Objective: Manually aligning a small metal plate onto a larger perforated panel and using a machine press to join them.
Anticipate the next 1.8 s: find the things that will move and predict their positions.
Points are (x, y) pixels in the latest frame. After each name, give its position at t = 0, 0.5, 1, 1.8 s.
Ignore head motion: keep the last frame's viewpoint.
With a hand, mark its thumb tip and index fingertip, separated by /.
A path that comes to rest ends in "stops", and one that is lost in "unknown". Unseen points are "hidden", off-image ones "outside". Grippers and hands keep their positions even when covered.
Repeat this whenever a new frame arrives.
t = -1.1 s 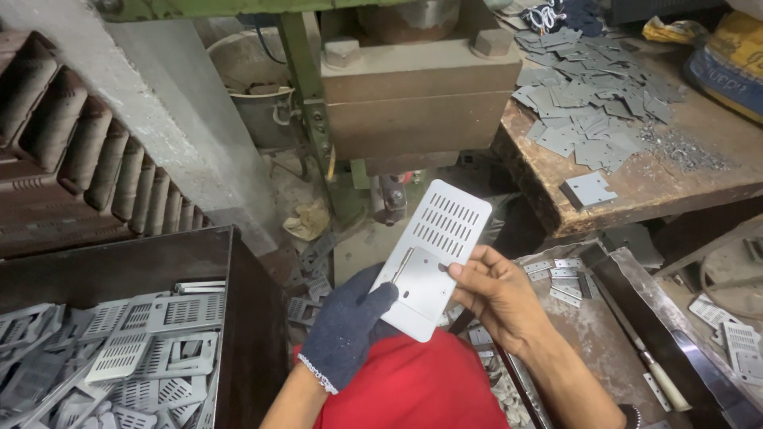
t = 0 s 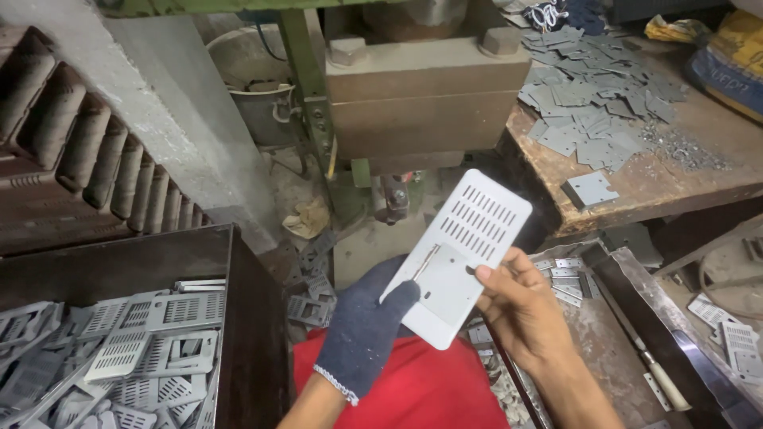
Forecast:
perforated metal panel with small plate: (457, 257) (431, 215) (416, 222) (416, 216)
left hand: (411, 288)/(415, 264) (395, 242)/(399, 220) (383, 229)/(393, 219) (401, 244)/(372, 194)
right hand: (482, 271)/(488, 254) (470, 202)/(469, 187) (452, 186)/(449, 175) (458, 166)/(448, 156)

